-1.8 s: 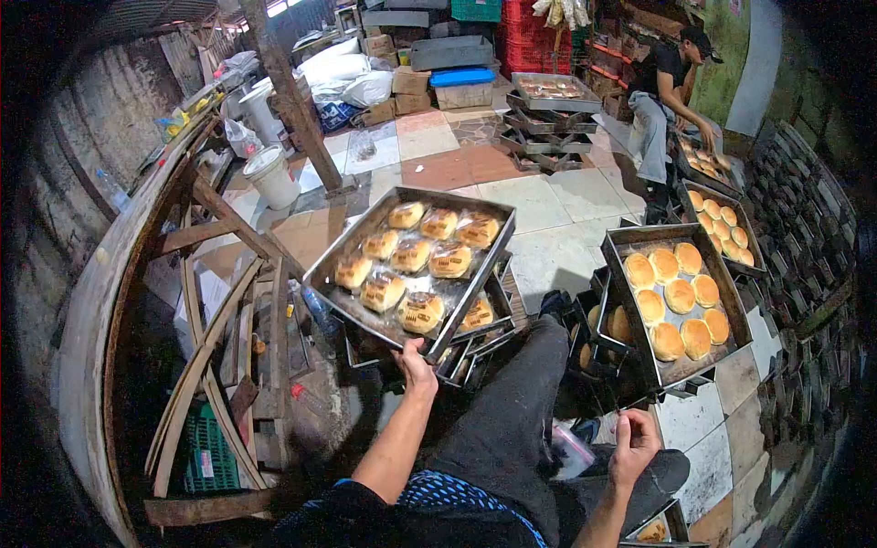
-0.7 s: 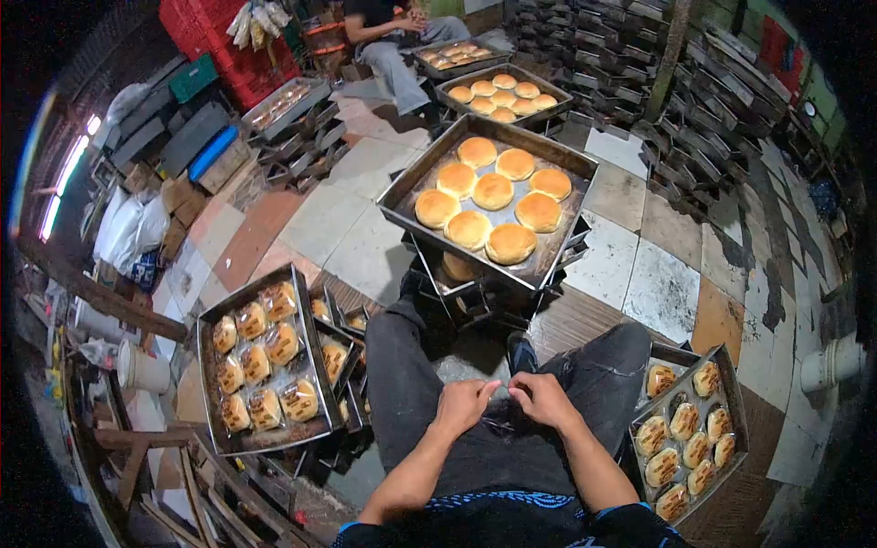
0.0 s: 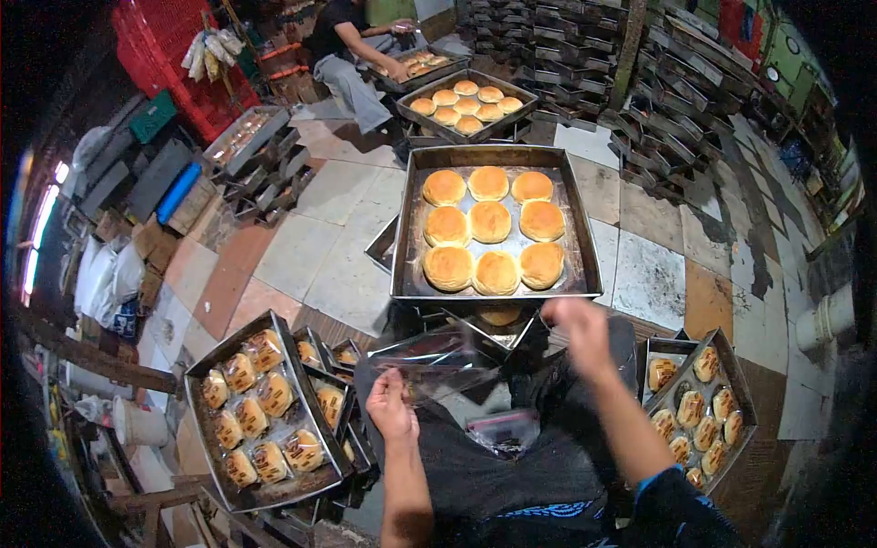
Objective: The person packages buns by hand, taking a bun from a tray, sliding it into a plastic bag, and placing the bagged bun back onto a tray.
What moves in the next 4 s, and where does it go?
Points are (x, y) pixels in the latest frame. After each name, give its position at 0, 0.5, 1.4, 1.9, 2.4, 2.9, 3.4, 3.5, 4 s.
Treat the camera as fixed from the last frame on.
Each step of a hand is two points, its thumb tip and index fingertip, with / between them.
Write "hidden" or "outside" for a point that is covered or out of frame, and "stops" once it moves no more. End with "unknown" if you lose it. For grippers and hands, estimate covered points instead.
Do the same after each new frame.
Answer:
round golden bun: (541, 264) (540, 264) (508, 360) (503, 387) (448, 416) (442, 382) (454, 426) (460, 432) (410, 408)
clear printed plastic bag: (436, 362) (462, 383) (449, 365) (448, 394) (436, 390) (440, 377) (457, 416) (459, 425) (420, 419)
left hand: (393, 374)/(395, 372) (400, 365)/(405, 363) (418, 363)/(423, 360) (402, 402)/(405, 403) (404, 425)/(421, 364) (400, 389)/(426, 361) (413, 424)/(427, 398) (415, 434)/(414, 410) (378, 421)/(372, 419)
right hand: (557, 308)/(549, 314) (545, 242)/(551, 249) (537, 362)/(530, 335) (524, 391)/(513, 366) (484, 472)/(456, 443) (467, 475)/(456, 463) (465, 428)/(467, 416) (468, 410)/(468, 401) (436, 402)/(437, 394)

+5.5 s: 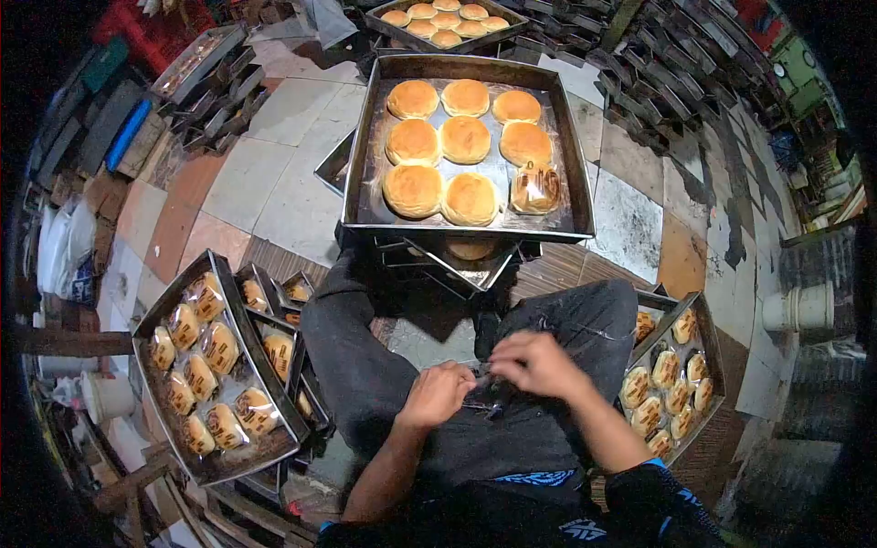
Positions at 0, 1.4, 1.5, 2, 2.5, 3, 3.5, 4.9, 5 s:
round golden bun: (470, 199) (520, 205) (486, 275) (435, 340) (399, 339) (443, 399) (366, 354) (484, 190) (484, 190)
clear printed plastic bag: hidden (399, 294) (414, 301) (412, 309) (389, 324) (437, 383) (377, 364) (484, 190) (484, 190)
left hand: (470, 381)/(467, 376) (333, 304)/(341, 307) (355, 301)/(360, 302) (448, 410)/(421, 323) (348, 363)/(396, 318) (384, 417)/(388, 377) (323, 381)/(323, 381) (462, 365)/(459, 355) (467, 378)/(463, 374)
right hand: (508, 353)/(506, 346) (540, 182)/(520, 186) (516, 258)/(494, 245) (457, 439)/(421, 414) (486, 521)/(487, 506) (472, 386)/(471, 379) (406, 351)/(405, 345) (527, 259)/(529, 252) (499, 342)/(499, 337)

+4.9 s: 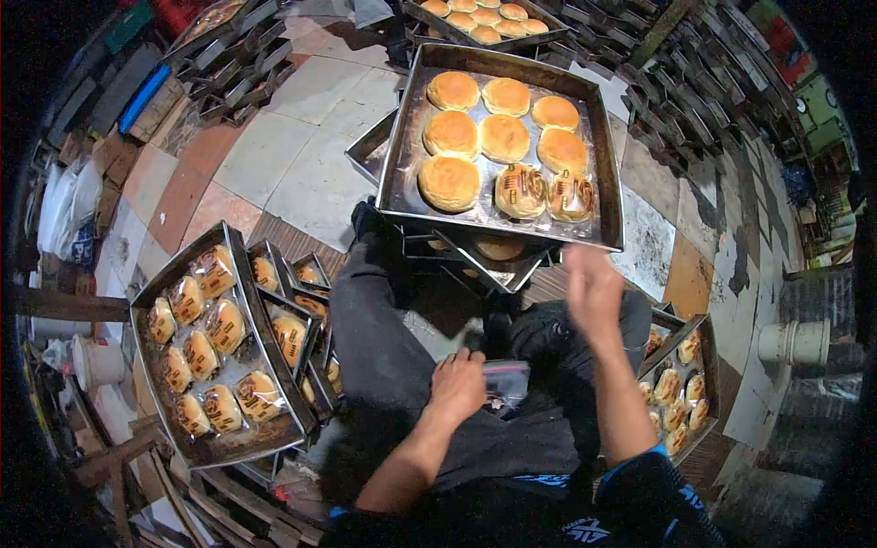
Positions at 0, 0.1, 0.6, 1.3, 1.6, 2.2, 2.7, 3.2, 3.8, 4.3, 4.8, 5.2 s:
round golden bun: (449, 182) (449, 182) (449, 182) (456, 182) (441, 180) (489, 357) (449, 411) (441, 332) (369, 320) (439, 394) (401, 345) (423, 386)
clear printed plastic bag: hidden hidden (483, 307) (404, 331) (398, 298) (428, 341) (413, 366) (433, 326) (373, 325) (436, 383) (401, 339) (425, 386)
left hand: (484, 366)/(482, 356) (487, 380)/(483, 375) (438, 318)/(440, 312) (331, 314)/(334, 310) (314, 310)/(320, 310) (380, 356)/(389, 312) (463, 526)/(437, 369) (396, 365)/(420, 310) (335, 336)/(378, 301) (386, 415)/(374, 407) (360, 354)/(356, 355) (367, 430)/(366, 431)
right hand: (566, 267)/(567, 261) (527, 347)/(527, 341) (571, 311)/(563, 309) (472, 153)/(469, 164) (470, 164)/(470, 179) (525, 418)/(518, 368) (523, 474)/(498, 473) (477, 485)/(475, 472) (500, 424)/(498, 407) (503, 378)/(511, 368) (400, 318)/(406, 315) (456, 371)/(468, 390)

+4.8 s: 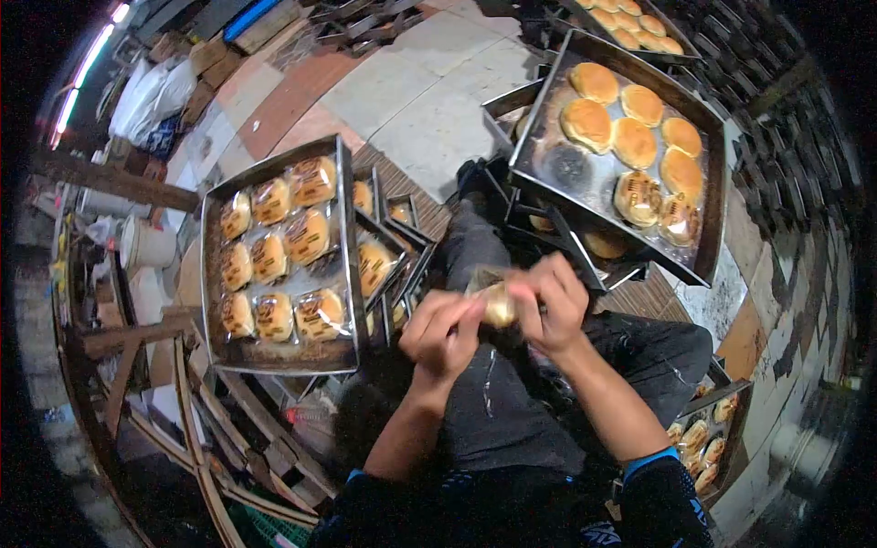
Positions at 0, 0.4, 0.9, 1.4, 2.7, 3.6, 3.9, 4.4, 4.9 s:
round golden bun: (495, 306) (493, 354) (534, 287) (577, 169) stops
round golden bun: (681, 174) (681, 174) (681, 174) (681, 174) (680, 174) (571, 359) (561, 445) (556, 307) (551, 370)
clear printed plastic bag: (493, 300) (493, 354) (534, 285) (577, 169) stops
clear printed plastic bag: hidden hidden hidden hidden (551, 300) (489, 225) (490, 342) (535, 290) (545, 345)
left hand: (468, 299)/(461, 299) (434, 379)/(432, 380) (434, 292)/(437, 289) (556, 368)/(546, 361) (483, 240)/(483, 241) (511, 412)/(586, 280) outside/(625, 368) (502, 305)/(556, 264) (511, 345)/(536, 317)
right hand: (520, 276)/(527, 275) (535, 348)/(538, 370) (555, 273)/(561, 238) (573, 366)/(575, 361) (670, 169)/(689, 148) (587, 437)/(585, 420) (584, 482)/(566, 491) (550, 456)/(550, 442) (601, 396)/(617, 389)

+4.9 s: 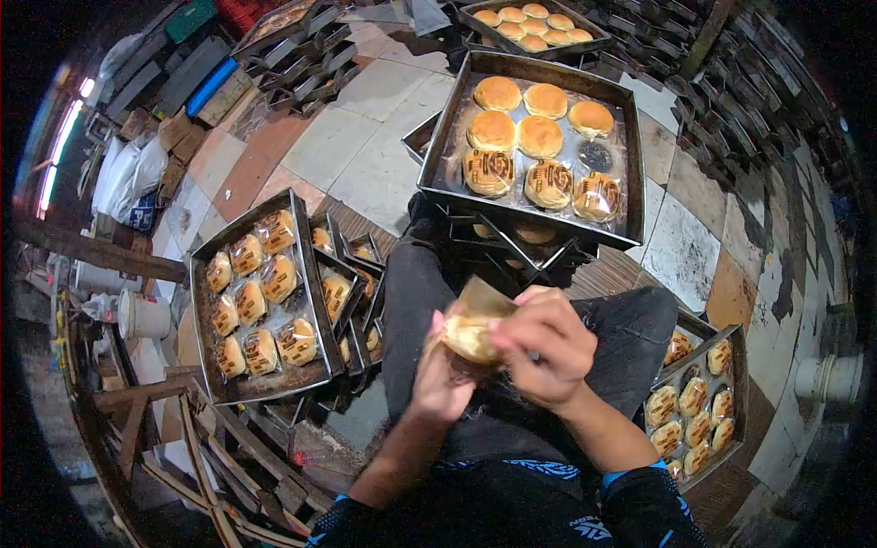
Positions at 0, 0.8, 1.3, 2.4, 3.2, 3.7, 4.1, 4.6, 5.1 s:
round golden bun: (473, 337) (431, 286) (420, 340) (603, 153) stops
round golden bun: (540, 137) (540, 137) (540, 137) (540, 137) (552, 140) (534, 220) (471, 298) (445, 280) (441, 278)
clear printed plastic bag: (476, 323) (433, 285) (421, 342) (603, 153) stops
clear printed plastic bag: hidden hidden hidden hidden (461, 284) (458, 247) (422, 239) (444, 268) (445, 282)
left hand: (419, 314)/(446, 292) (386, 274)/(383, 276) (376, 348)/(377, 354) (521, 346)/(507, 334) (390, 245)/(394, 245) (411, 242)/(417, 246) (373, 285)/(444, 229) (425, 353)/(436, 257) (393, 266)/(442, 245)
right hand: (493, 335)/(501, 323) (435, 243)/(442, 246) (468, 318)/(474, 318) (556, 317)/(559, 312) (553, 114)/(549, 126) (566, 196)/(546, 194) (493, 356)/(475, 315) (482, 380)/(445, 340) (464, 429)/(462, 416)

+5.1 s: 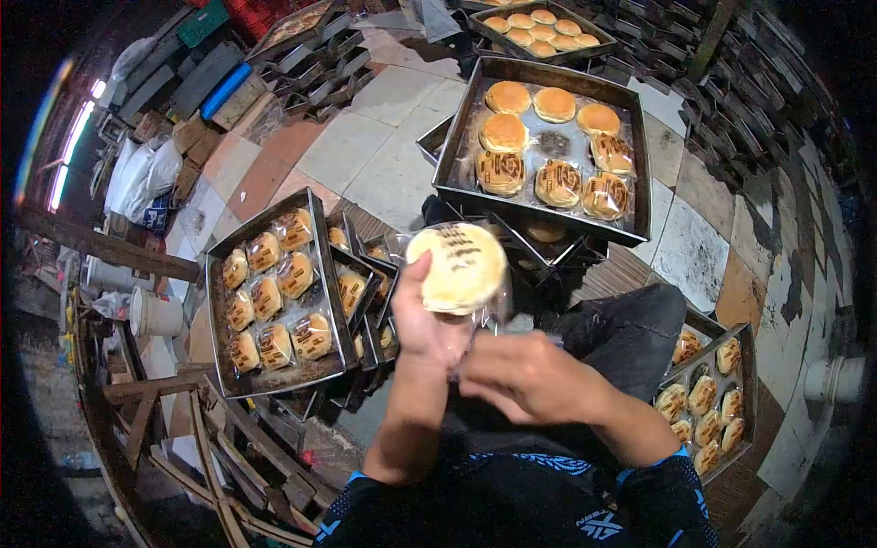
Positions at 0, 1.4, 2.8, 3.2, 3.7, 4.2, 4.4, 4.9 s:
round golden bun: (456, 267) (444, 292) (561, 143) stops
round golden bun: (503, 133) (503, 133) (503, 133) (503, 133) (503, 133) (508, 136) (507, 134) (498, 244)
clear printed plastic bag: (459, 274) (448, 296) (561, 143) stops
clear printed plastic bag: hidden hidden hidden (532, 351) (530, 276) (423, 255) (425, 252) (463, 252)
left hand: (411, 253)/(457, 235) (385, 292)/(388, 293) (532, 340)/(520, 330) (530, 326)/(521, 299) (482, 276)/(485, 269) (387, 243)/(390, 240) (389, 243)/(390, 238) (425, 235)/(430, 232)
right hand: (478, 407)/(477, 394) (473, 250)/(480, 268) (555, 323)/(557, 319) (545, 339)/(544, 323) (570, 247)/(568, 243) (507, 109)/(518, 119) (486, 118)/(503, 119) (516, 247)/(508, 226)

